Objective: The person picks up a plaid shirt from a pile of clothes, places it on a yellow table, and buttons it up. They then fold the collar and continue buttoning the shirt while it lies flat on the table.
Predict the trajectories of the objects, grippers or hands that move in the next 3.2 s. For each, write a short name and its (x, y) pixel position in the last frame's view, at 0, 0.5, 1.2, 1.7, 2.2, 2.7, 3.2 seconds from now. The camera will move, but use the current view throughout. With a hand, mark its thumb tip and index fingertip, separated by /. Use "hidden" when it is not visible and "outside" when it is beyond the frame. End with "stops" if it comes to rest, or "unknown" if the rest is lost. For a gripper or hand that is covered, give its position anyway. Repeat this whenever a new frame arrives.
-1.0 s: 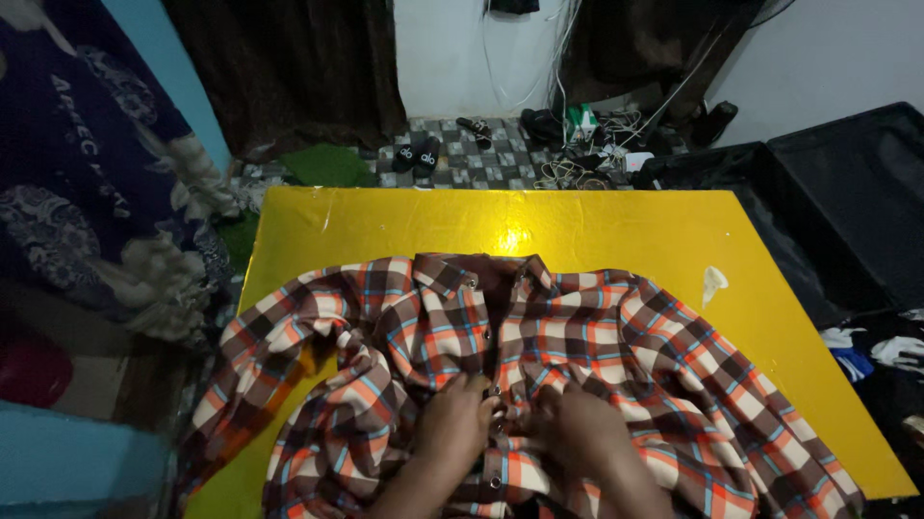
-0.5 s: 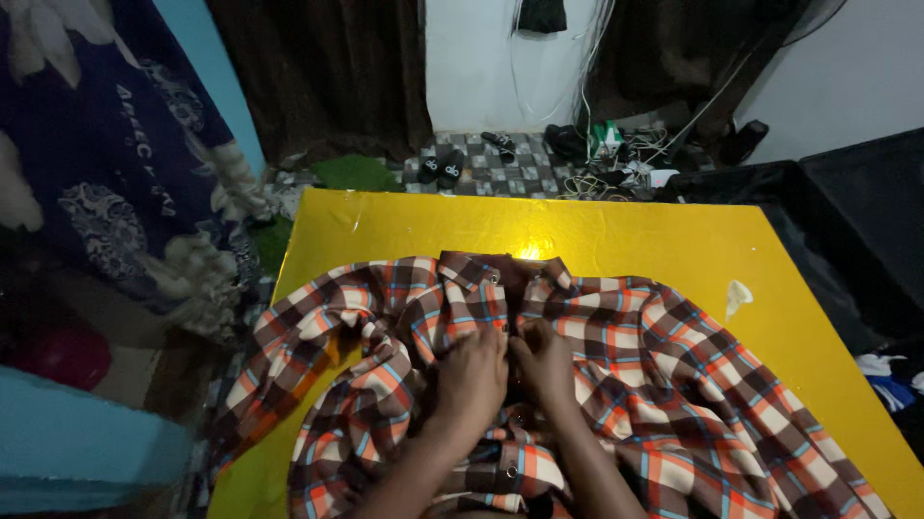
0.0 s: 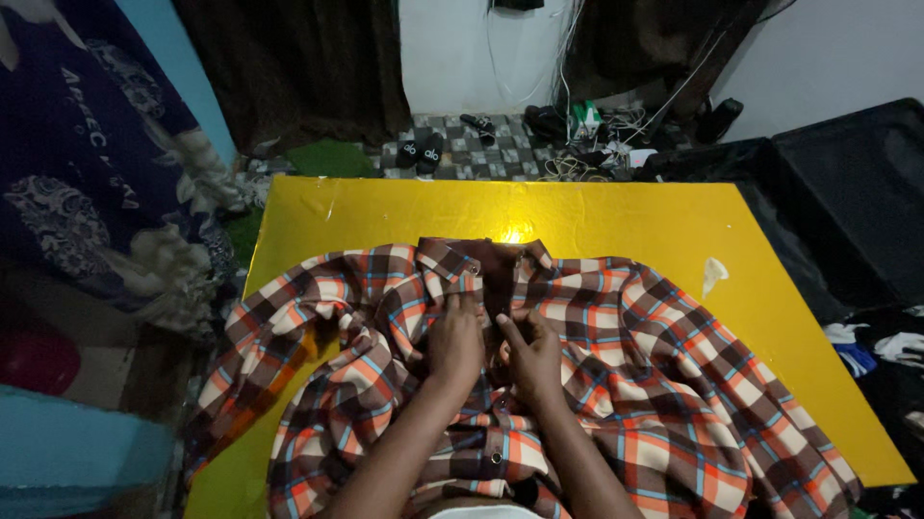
left hand: (478, 314)/(473, 304) (485, 315)/(485, 308) (485, 317)/(483, 306) (493, 316)/(492, 316) (483, 313)/(479, 308) stops

